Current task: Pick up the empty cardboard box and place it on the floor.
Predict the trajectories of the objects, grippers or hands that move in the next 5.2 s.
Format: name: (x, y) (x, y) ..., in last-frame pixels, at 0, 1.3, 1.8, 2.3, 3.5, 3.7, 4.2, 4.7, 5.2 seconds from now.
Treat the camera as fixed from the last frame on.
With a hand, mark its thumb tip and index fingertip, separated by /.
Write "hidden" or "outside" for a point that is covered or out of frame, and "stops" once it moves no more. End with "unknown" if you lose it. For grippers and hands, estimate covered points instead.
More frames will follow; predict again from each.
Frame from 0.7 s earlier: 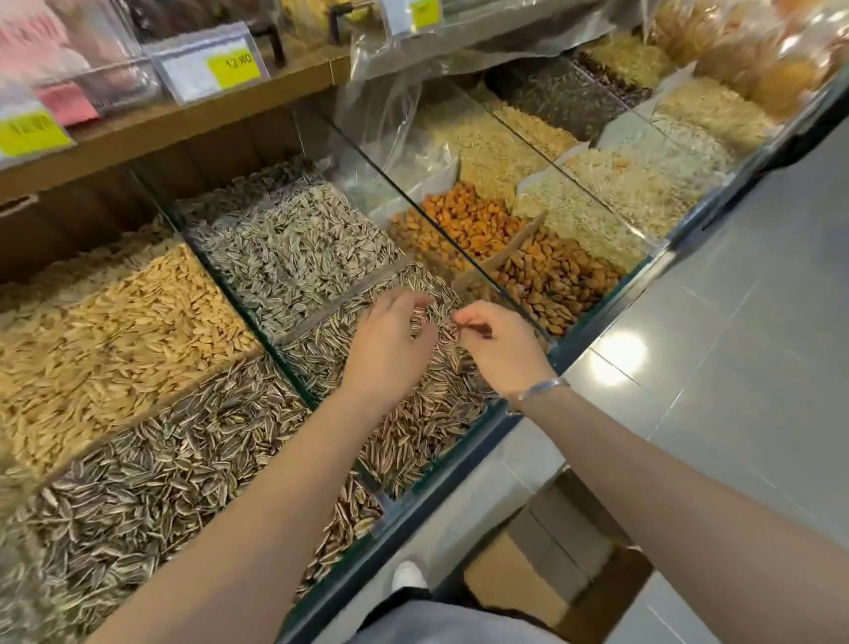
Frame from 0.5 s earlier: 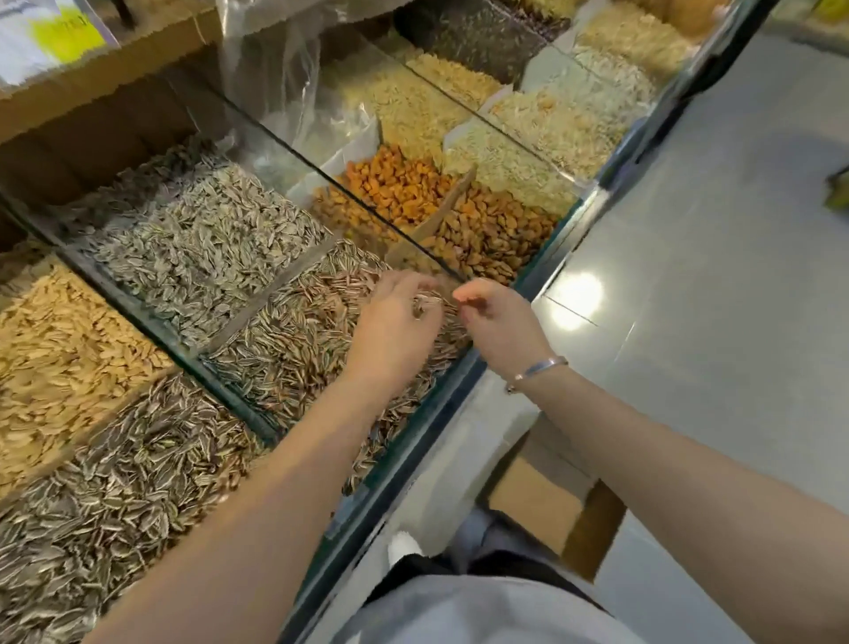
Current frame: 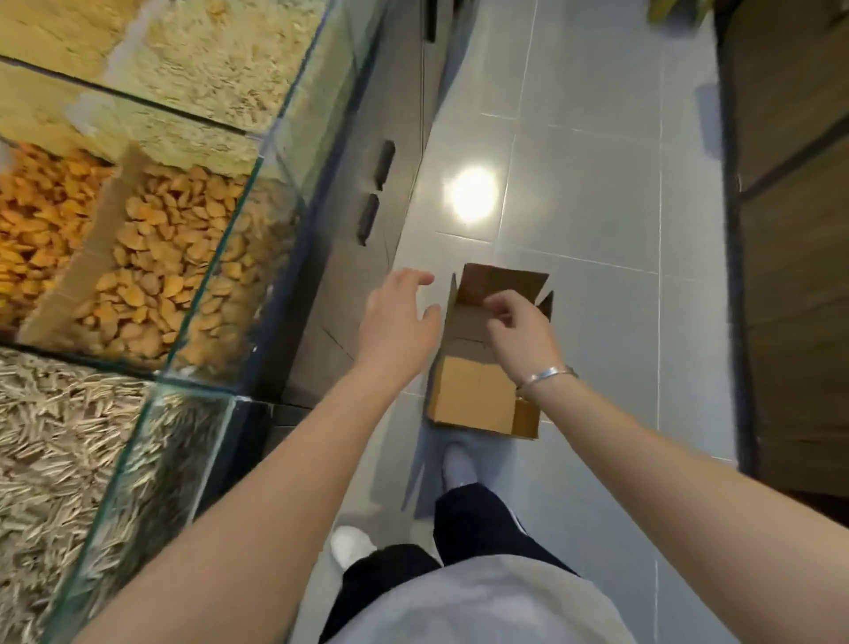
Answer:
empty open cardboard box: (487, 352) (493, 326) (557, 180) (676, 89) outside outside outside outside outside
left hand: (438, 298)/(433, 268) (435, 331)/(442, 330) (460, 177)/(475, 175) (583, 41)/(595, 46) outside outside outside outside outside
right hand: (494, 316)/(482, 296) (560, 352)/(565, 352) (650, 216)/(652, 216) (810, 96)/(804, 103) outside outside outside outside outside

